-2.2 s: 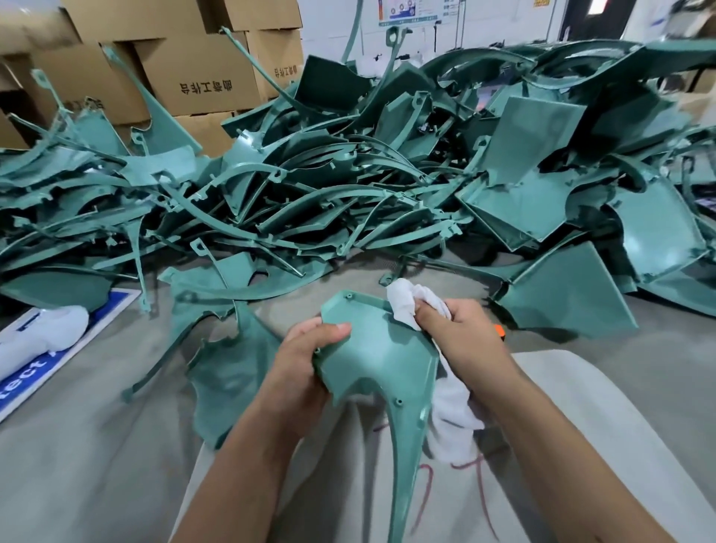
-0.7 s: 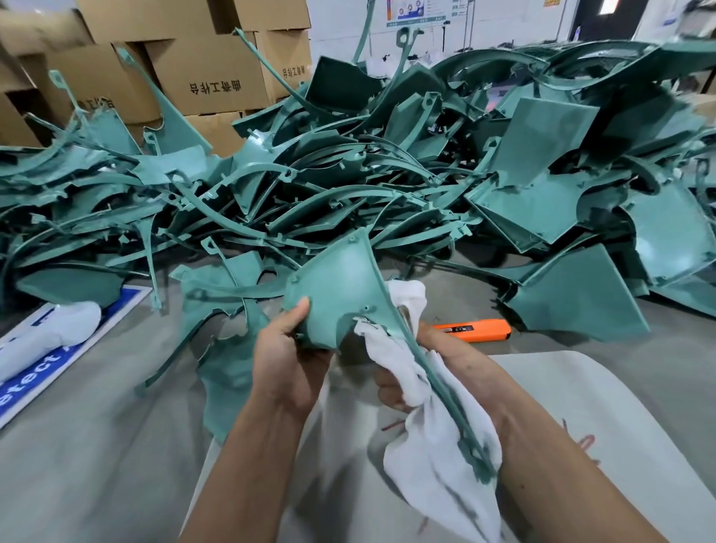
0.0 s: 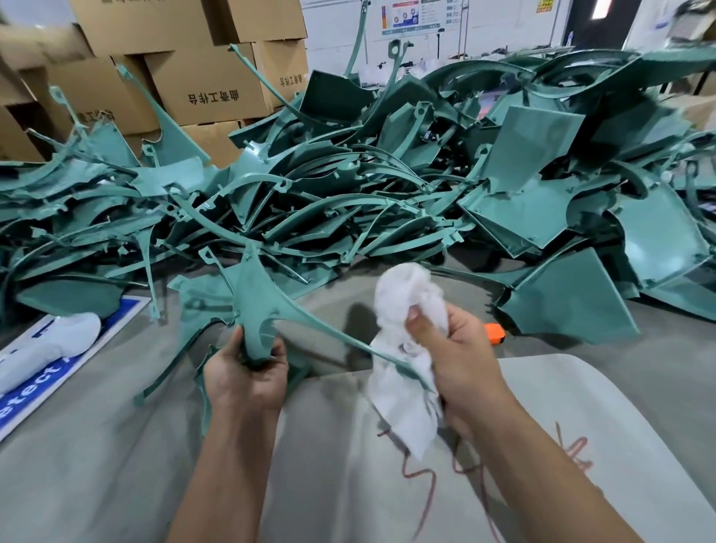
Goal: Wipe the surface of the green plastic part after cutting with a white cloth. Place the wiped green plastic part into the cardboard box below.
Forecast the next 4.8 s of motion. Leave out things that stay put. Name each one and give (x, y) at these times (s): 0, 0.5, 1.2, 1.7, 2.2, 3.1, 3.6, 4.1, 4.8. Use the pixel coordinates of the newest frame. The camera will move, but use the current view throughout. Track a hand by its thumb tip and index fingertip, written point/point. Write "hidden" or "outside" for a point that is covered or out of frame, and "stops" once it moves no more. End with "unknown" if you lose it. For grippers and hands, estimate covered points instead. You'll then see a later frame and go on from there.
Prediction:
green plastic part: (260, 300) (282, 296) (267, 298) (248, 293) (281, 289) (237, 305) outside outside hidden
white cloth: (403, 353) (394, 426) (400, 360) (461, 322) (444, 330) (413, 340) (413, 340) hidden hidden
left hand: (250, 324)/(253, 318) (258, 315)/(264, 304) (248, 320)/(250, 311) (237, 324)/(238, 316) (268, 317)/(272, 311) (224, 331)/(217, 322) outside outside outside
right hand: (401, 309)/(391, 325) (359, 352)/(361, 394) (392, 316)/(391, 330) (487, 278)/(473, 276) (427, 306)/(434, 306) (396, 288)/(426, 253) outside outside outside

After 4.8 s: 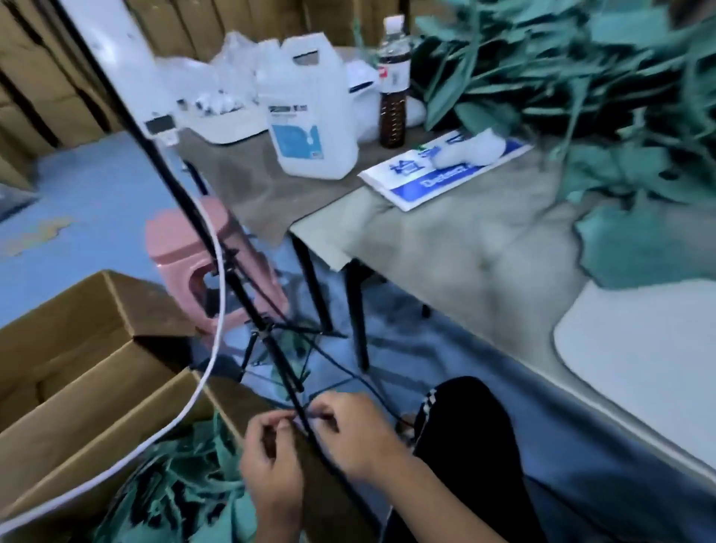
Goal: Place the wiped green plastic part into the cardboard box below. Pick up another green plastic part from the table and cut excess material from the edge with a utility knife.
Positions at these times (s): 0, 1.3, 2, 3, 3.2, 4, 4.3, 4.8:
green plastic part: (638, 246) (638, 246) (676, 226) outside outside outside outside outside
left hand: (286, 417)/(295, 413) outside (651, 216)/(592, 205) outside outside outside outside outside
right hand: (314, 417)/(309, 411) outside (687, 237)/(690, 247) outside outside outside outside outside

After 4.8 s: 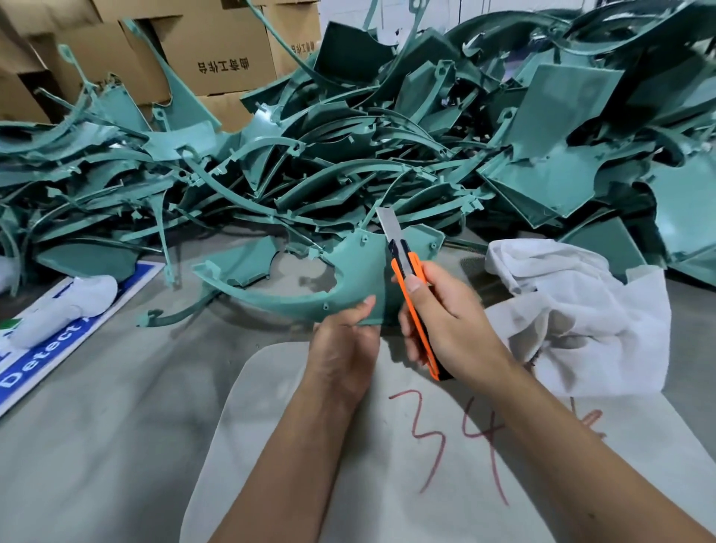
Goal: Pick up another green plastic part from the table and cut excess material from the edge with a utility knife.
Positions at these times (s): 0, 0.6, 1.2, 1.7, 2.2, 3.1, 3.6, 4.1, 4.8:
orange utility knife: (412, 291) (412, 294) (400, 281) (439, 263) (439, 258) (422, 262) (433, 259) (403, 290) (402, 290)
green plastic part: (358, 274) (346, 276) (323, 279) (328, 269) (346, 264) (341, 266) (341, 265) (300, 256) (318, 259)
left hand: (374, 297)/(383, 291) (358, 299)/(349, 276) (330, 292)/(320, 291) (334, 295)/(318, 283) (348, 297)/(325, 269) (352, 297)/(341, 272) (349, 299)/(333, 271) (266, 270)/(266, 261) (287, 272)/(292, 270)
right hand: (411, 276)/(406, 296) (411, 281)/(408, 303) (404, 288)/(401, 308) (436, 268)/(436, 292) (438, 268)/(439, 281) (425, 267)/(415, 282) (434, 265)/(430, 287) (398, 296)/(393, 295) (401, 292)/(405, 301)

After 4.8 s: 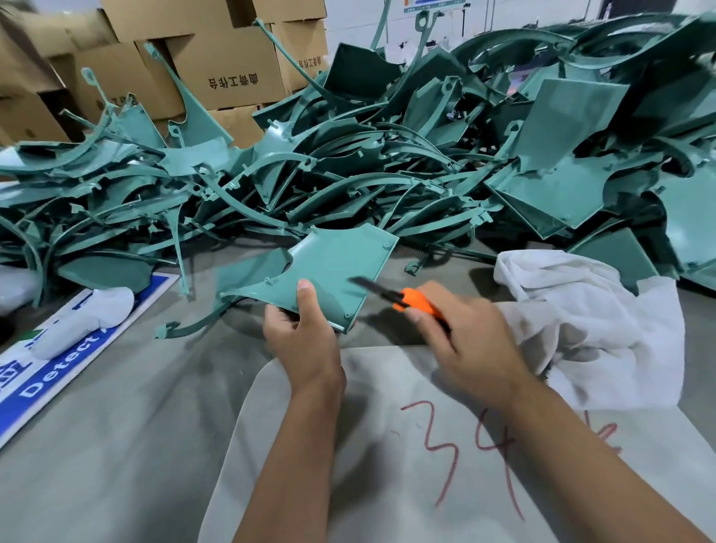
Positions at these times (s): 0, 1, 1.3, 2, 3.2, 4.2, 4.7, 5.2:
orange utility knife: (414, 302) (389, 319) (386, 323) (471, 267) (479, 274) (507, 250) (396, 306) (423, 290)
green plastic part: (330, 271) (345, 279) (341, 269) (350, 274) (375, 290) (389, 287) (393, 265) (370, 275)
left hand: (299, 284)/(304, 282) (308, 286)/(296, 272) (312, 283)/(300, 285) (308, 282)/(293, 269) (323, 265)/(339, 248) (362, 280)/(362, 263) (378, 294)/(382, 249) (365, 290)/(373, 264)
right hand: (412, 304)/(416, 312) (388, 319)/(392, 321) (383, 323)/(384, 321) (472, 269)/(480, 294) (476, 253)/(464, 287) (501, 251)/(489, 276) (394, 308)/(410, 322) (419, 289)/(429, 311)

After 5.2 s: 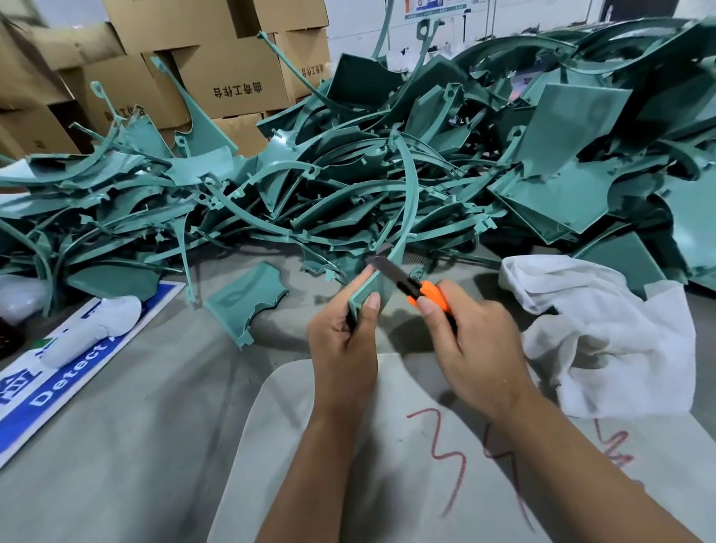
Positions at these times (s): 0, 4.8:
orange utility knife: (427, 297) (554, 246)
right hand: (423, 296)/(434, 318) (547, 250)/(558, 240)

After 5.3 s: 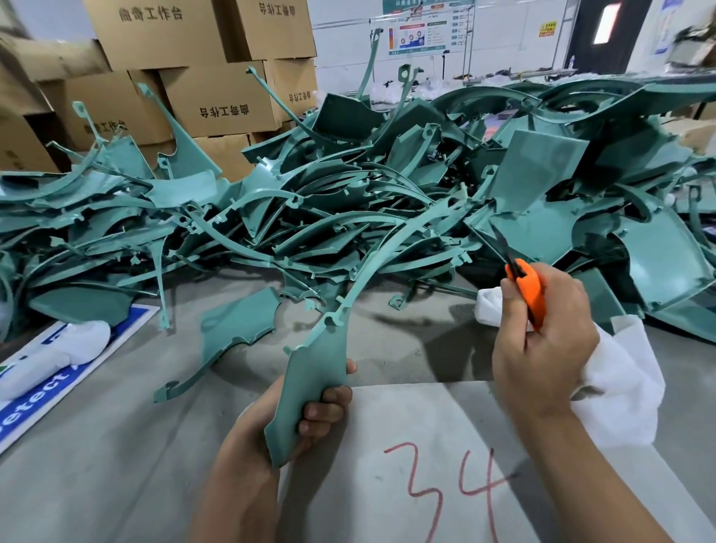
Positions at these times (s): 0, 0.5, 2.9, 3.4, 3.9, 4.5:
orange utility knife: (526, 289) (520, 283) (393, 338) (386, 343) (377, 346) (376, 349)
green plastic part: hidden (326, 376) hidden hidden (331, 335) (326, 333)
right hand: (514, 282)/(516, 277) (518, 277)/(513, 279) (386, 340)/(383, 356) (382, 347)/(383, 372) (368, 346)/(362, 371) (363, 348)/(367, 377)

